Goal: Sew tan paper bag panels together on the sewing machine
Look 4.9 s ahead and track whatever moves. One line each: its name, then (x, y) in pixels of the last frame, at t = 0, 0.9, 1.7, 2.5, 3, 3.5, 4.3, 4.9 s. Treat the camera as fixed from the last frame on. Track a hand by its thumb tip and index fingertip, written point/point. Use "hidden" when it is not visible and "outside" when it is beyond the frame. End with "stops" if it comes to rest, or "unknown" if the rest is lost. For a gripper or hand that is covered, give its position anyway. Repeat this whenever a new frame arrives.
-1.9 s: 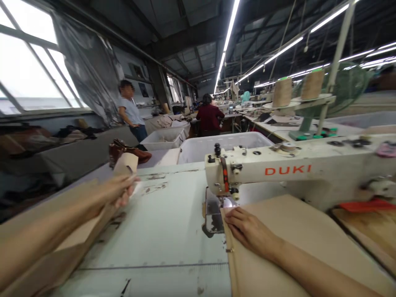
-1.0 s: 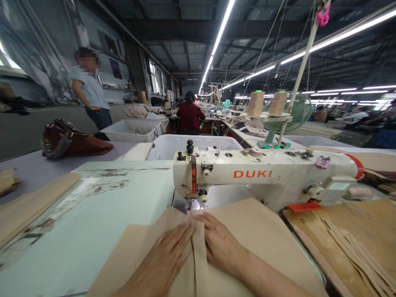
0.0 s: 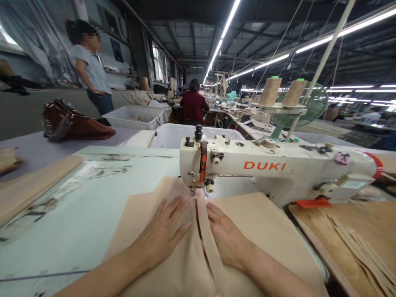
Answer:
tan panel with zipper: (254, 239) (254, 240) (261, 238) (250, 231) (253, 229) (250, 218) (253, 228) (257, 253)
plain tan panel: (152, 239) (151, 242) (153, 229) (149, 233) (150, 228) (154, 216) (153, 217) (145, 280)
left hand: (188, 225)/(191, 205) (187, 227)/(196, 208) (187, 228)/(196, 209) (186, 229)/(195, 209) (185, 229)/(195, 210) (185, 221)/(195, 202) (187, 221)/(195, 203) outside
right hand: (196, 242)/(191, 224) (198, 237)/(194, 225) (212, 209)/(207, 206) (204, 215)/(192, 209) (203, 218)/(192, 207) (203, 212)/(193, 200) (204, 210)/(193, 198) outside

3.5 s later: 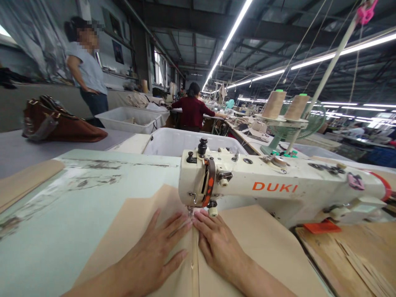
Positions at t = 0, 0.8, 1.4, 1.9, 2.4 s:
tan panel with zipper: (257, 247) (261, 262) outside (264, 288) outside
plain tan panel: (142, 243) (141, 245) outside outside outside
left hand: (180, 249)/(193, 225) (182, 248)/(193, 225) outside unknown
right hand: (202, 237)/(190, 221) (203, 235)/(191, 219) outside (210, 274)/(200, 261) outside

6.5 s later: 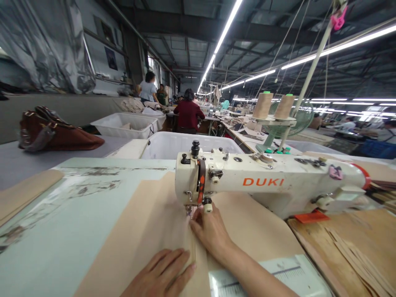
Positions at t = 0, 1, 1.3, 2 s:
tan panel with zipper: (247, 227) (245, 222) (243, 217) (238, 210)
plain tan panel: (142, 235) (146, 229) (146, 223) (147, 214)
left hand: (178, 285)/(194, 271) (178, 290)/(195, 256) (185, 288)/(195, 241) (187, 269)/(195, 232)
right hand: (196, 223)/(196, 222) (201, 219)/(191, 209) (203, 224)/(191, 219) (200, 223)/(192, 227)

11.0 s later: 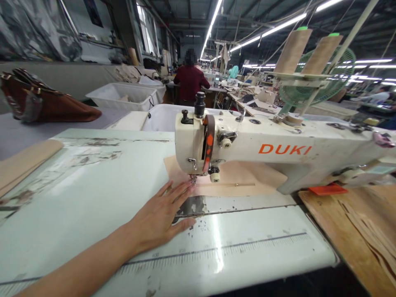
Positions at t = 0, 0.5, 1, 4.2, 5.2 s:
tan panel with zipper: (229, 178) (229, 178) (231, 180) (239, 257) (239, 257)
left hand: (193, 221)/(196, 188) (194, 221)/(195, 189) (188, 219)/(197, 193) outside outside

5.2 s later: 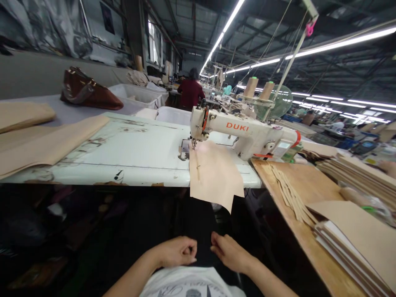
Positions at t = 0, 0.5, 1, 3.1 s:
left hand: (198, 257)/(192, 257) (187, 189)/(189, 196) (192, 176)/(194, 185) (196, 169)/(198, 154)
right hand: (213, 245)/(213, 245) (225, 180)/(225, 189) (201, 182)/(197, 172) unknown

